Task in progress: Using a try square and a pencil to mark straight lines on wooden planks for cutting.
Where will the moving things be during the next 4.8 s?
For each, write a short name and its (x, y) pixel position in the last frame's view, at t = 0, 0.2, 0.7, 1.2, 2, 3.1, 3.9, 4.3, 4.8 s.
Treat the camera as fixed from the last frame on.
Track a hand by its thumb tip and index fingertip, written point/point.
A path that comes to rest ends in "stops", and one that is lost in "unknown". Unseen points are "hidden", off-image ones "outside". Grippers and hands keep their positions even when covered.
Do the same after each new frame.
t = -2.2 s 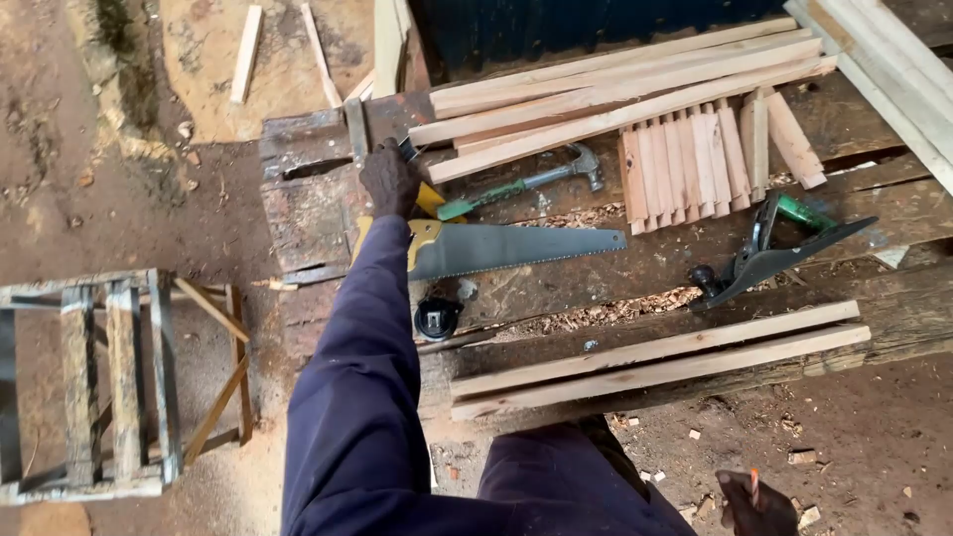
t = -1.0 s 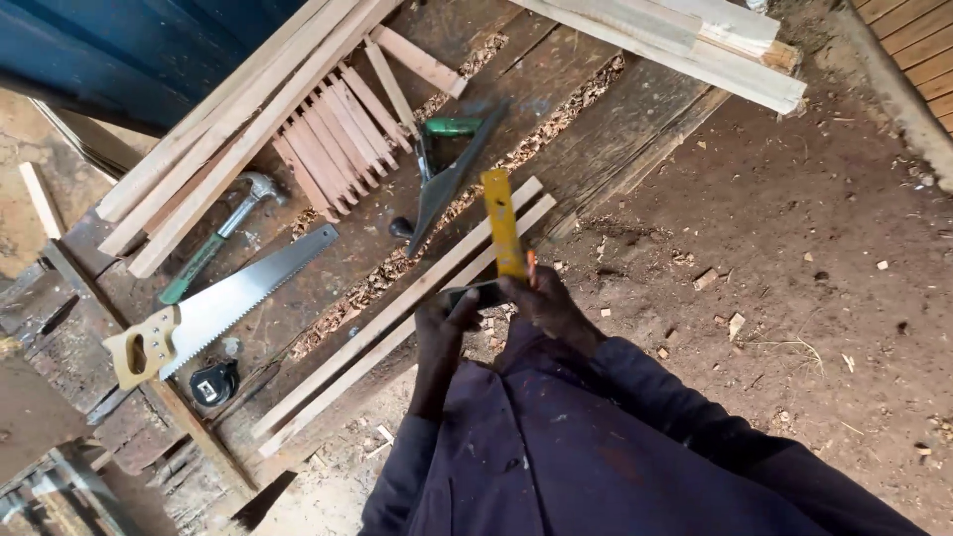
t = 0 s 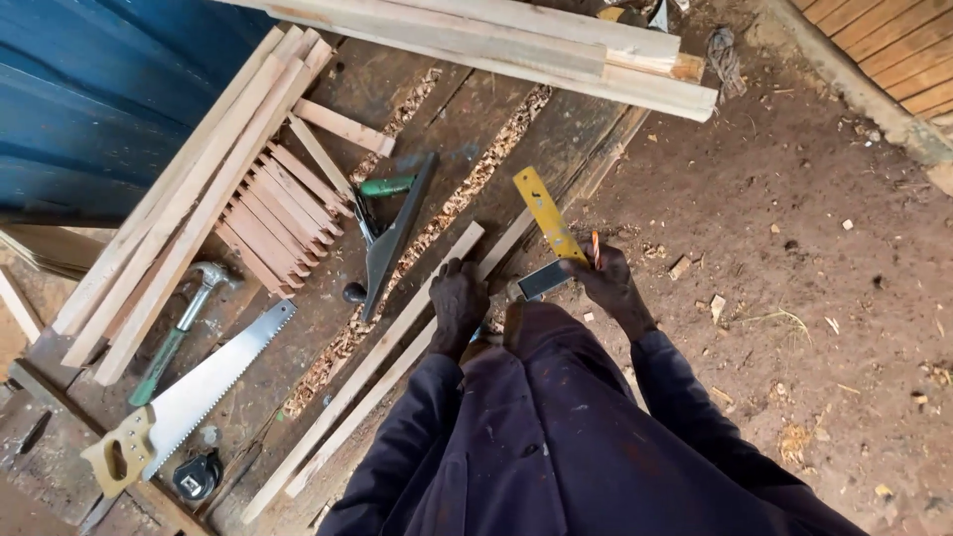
yellow try square: (552, 226) (524, 218) (506, 207) (505, 203) (507, 205) (508, 204) (551, 193) (515, 211) (512, 205)
orange pencil: (596, 249) (572, 230) (556, 216) (555, 212) (603, 196) (552, 210) (604, 203) (570, 221) (571, 228)
long pale wooden plank: (405, 359) (416, 344) (431, 333) (432, 332) (428, 334) (429, 336) (431, 334) (436, 323) (436, 301)
left hand: (484, 288)/(472, 274) (513, 272)/(483, 252) (534, 260)/(528, 220) (535, 260)/(527, 219) (532, 261)/(525, 221) (534, 260)/(527, 220) (499, 261)/(495, 244) (503, 250)/(492, 239) (539, 244)/(528, 209)
right hand: (557, 264)/(561, 259) (542, 248)/(545, 249) (528, 233)/(531, 235) (528, 230)/(531, 234) (598, 182)/(578, 205) (545, 214)/(543, 227) (586, 212)/(582, 210) (554, 231)/(551, 228) (549, 232)/(547, 234)

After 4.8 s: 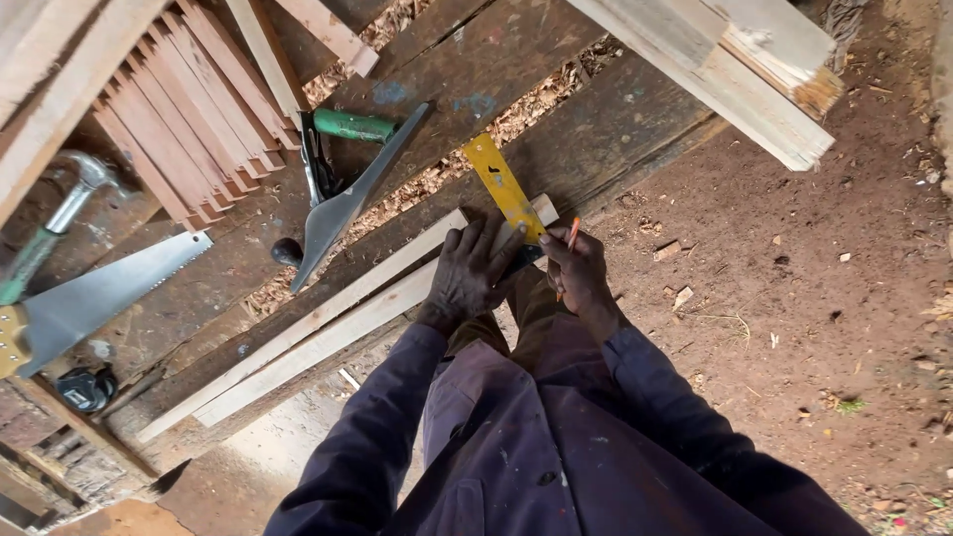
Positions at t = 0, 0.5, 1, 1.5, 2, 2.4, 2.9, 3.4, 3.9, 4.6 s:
yellow try square: (509, 198) (511, 196) (514, 195) (514, 195) (515, 197) (513, 196) (601, 190) (505, 204) (500, 174) (501, 170)
orange pencil: (570, 243) (576, 240) (601, 226) (578, 231) (593, 262) (563, 235) (648, 239) (558, 237) (565, 225) (568, 219)
long pale wooden plank: (378, 308) (379, 297) (381, 297) (379, 304) (381, 305) (378, 309) (381, 312) (384, 301) (380, 285) (380, 272)
left hand: (524, 270)/(524, 227) (525, 264)/(526, 220) (524, 264)/(525, 221) (523, 265)/(528, 219) (522, 268)/(527, 222) (529, 277)/(521, 222) (486, 261)/(484, 241) (489, 250)/(488, 229) (521, 253)/(525, 215) (515, 247)/(524, 210)
right hand: (543, 239)/(540, 238) (547, 240)/(543, 239) (591, 220)/(568, 227) (564, 224)/(557, 211) (579, 248)/(578, 260) (548, 238)/(550, 250) (626, 243)/(618, 244) (542, 243)/(538, 241) (533, 222)/(531, 224) (531, 212)/(530, 218)

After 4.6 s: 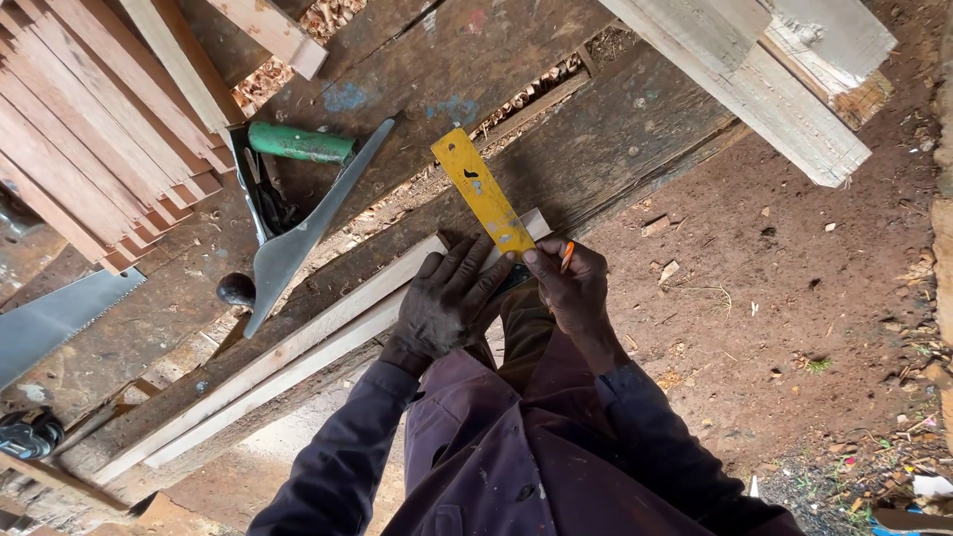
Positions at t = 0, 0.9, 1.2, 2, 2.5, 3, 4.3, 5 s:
yellow try square: (488, 201) (491, 207) (491, 208) (492, 207) (494, 208) (494, 206) (581, 202) (506, 229)
orange pencil: (566, 258) (650, 259) (624, 277) (571, 280) (574, 280) (573, 283) (639, 259) (562, 266)
long pale wooden plank: (350, 337) (349, 339) (348, 341) (350, 344) (354, 345) (358, 343) (353, 357) (402, 351)
left hand: (506, 293)/(516, 255) (505, 294)/(515, 255) (507, 294)/(517, 256) (509, 296)/(520, 256) (511, 297)/(520, 256) (511, 297)/(522, 257) (493, 282)/(498, 250) (515, 279)/(505, 246)
right hand: (524, 250)/(523, 255) (659, 235)/(605, 230) (659, 262)/(598, 249) (556, 277)/(552, 263) (560, 277)/(554, 261) (555, 281)/(550, 263) (613, 263)/(602, 273) (549, 271)/(544, 286)

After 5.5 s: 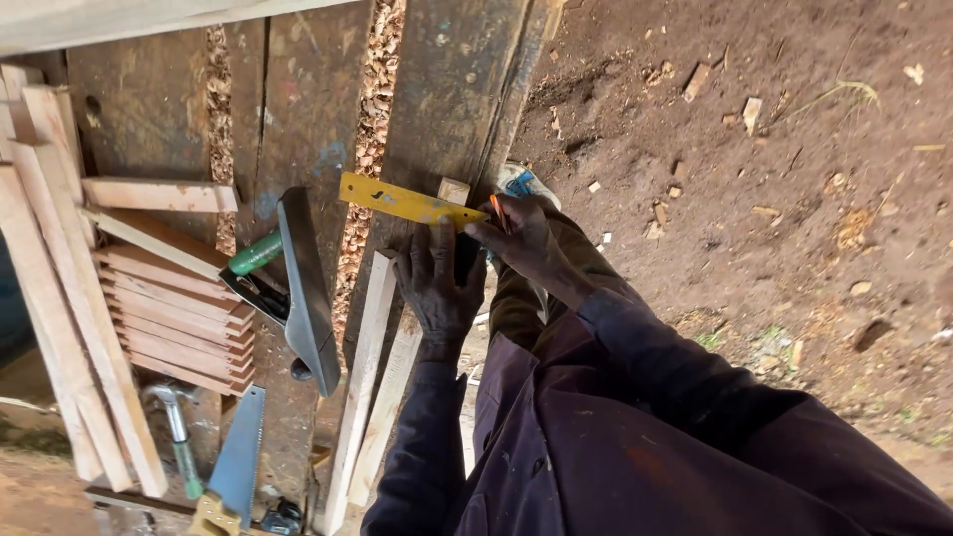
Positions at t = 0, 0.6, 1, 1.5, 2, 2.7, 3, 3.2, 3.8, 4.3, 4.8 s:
yellow try square: (424, 208) (424, 209) (425, 208) (421, 208) (411, 209) (414, 207) (413, 206) (415, 209) (493, 151) (507, 127) (501, 115)
orange pencil: (499, 211) (501, 215) (501, 215) (525, 209) (484, 200) (480, 202) (475, 213) (513, 170) (576, 158) (590, 141) (588, 129)
long pale wooden plank: (404, 350) (410, 350) (408, 351) (399, 366) (388, 364) (388, 373) (389, 375) (388, 382) (390, 405) (395, 386) (281, 425)
left hand: (485, 249)/(446, 218) (486, 249)/(456, 223) (487, 249)/(456, 221) (484, 251)/(453, 225) (476, 254)/(447, 227) (481, 256)/(449, 229) (483, 257)/(450, 229) (482, 259)/(448, 229) (434, 320)/(403, 305) (422, 340)/(392, 339) (323, 481)/(292, 489)
right hand: (467, 226)/(473, 223) (473, 228)/(474, 222) (473, 226)/(475, 222) (489, 205)/(490, 214) (462, 201)/(449, 195) (466, 206)/(461, 217) (461, 215)/(465, 218) (491, 193)/(512, 210) (535, 195)/(547, 197) (550, 167)/(558, 168) (552, 165)/(547, 156)

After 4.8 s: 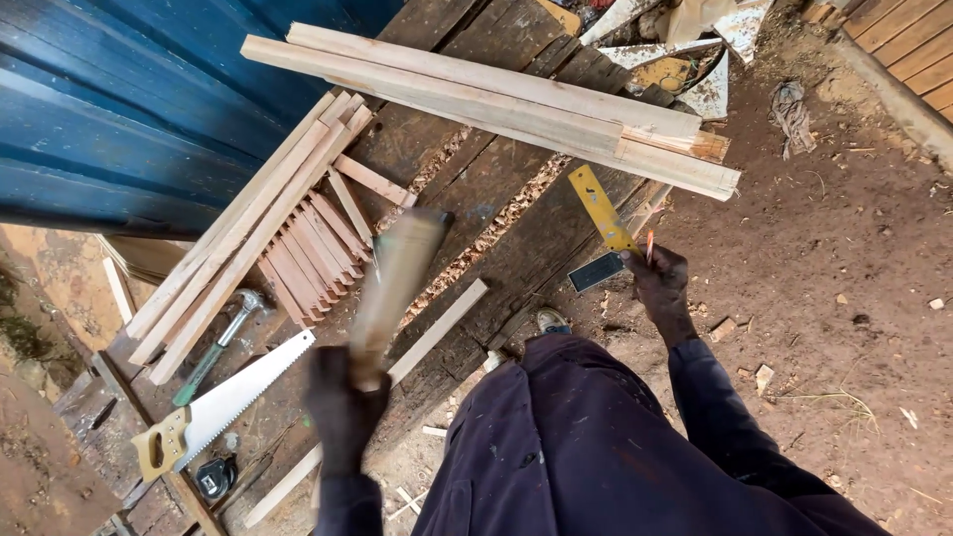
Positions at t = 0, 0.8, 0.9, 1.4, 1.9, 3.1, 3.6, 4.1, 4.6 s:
yellow try square: (606, 217) (613, 214) (602, 219) (573, 233) (597, 229) (538, 262) (519, 258) stops
orange pencil: (651, 246) (658, 242) (645, 245) (616, 258) (639, 257) (581, 275) (563, 275) (567, 276) (575, 274)
long pale wooden plank: (381, 313) (432, 382) (425, 383) (416, 393) (423, 372) (425, 385) (439, 373) stops
left hand: (372, 372)/(357, 358) (376, 426)/(383, 427) (376, 423)/(389, 428) (419, 389)/(412, 416) (431, 356)/(433, 342) (452, 364)/(452, 345) (548, 322)/(534, 277) (546, 314)/(541, 277) (544, 313)/(538, 279)
right hand: (623, 255)/(620, 253) (634, 250)/(630, 249) (622, 254)/(618, 254) (593, 268)/(597, 278) (611, 269)/(614, 270) (564, 288)/(565, 293) (543, 284)/(543, 286) (543, 279)/(546, 281) (559, 279)/(558, 283)

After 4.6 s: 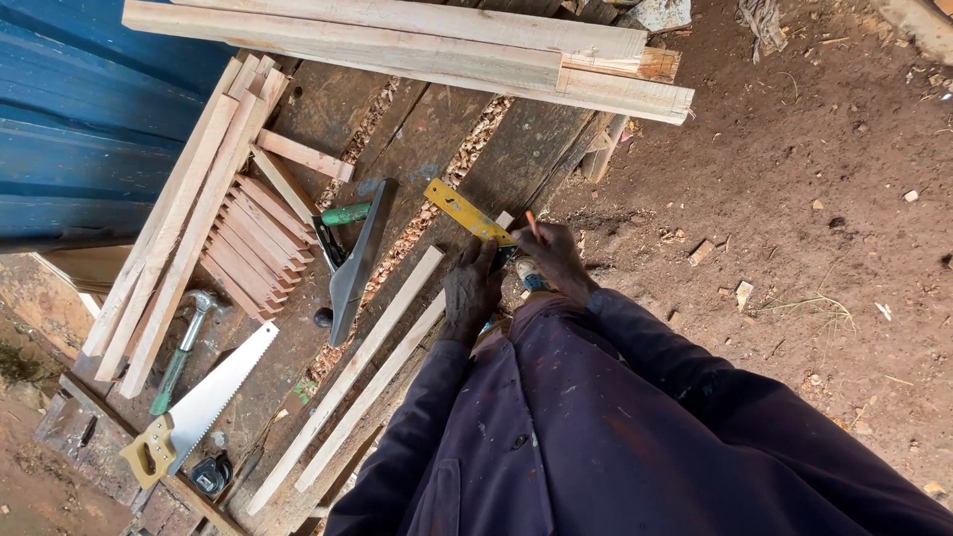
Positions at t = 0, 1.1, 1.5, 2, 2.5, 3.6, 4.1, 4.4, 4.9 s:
yellow try square: (475, 219) (474, 219) (475, 220) (474, 220) (531, 199) (486, 269) (509, 255) (495, 246) (499, 240)
orange pencil: (533, 228) (522, 228) (531, 218) (535, 216) (578, 216) (534, 248) (544, 265) (527, 252) (533, 242)
long pale wooden plank: (404, 351) (402, 350) (401, 352) (399, 354) (396, 359) (414, 348) (414, 348) (414, 348) (413, 329)
long pale wooden plank: (345, 378) (345, 378) (345, 378) (345, 378) (345, 378) (345, 378) (352, 377) (329, 401) (333, 385)
left hand: (506, 274)/(495, 239) (508, 273)/(496, 238) (505, 272)/(496, 238) (507, 275)/(496, 238) (448, 315)/(436, 293) (474, 298)/(482, 293) (415, 299)/(405, 284) (389, 336)/(373, 318) (488, 252)/(480, 226)
right hand: (517, 236)/(518, 240) (508, 224)/(506, 227) (517, 218)/(511, 220) (526, 224)/(531, 236) (560, 233)/(563, 241) (516, 268)/(522, 229) (526, 271)/(538, 274) (511, 259)/(526, 265) (523, 255)/(541, 256)

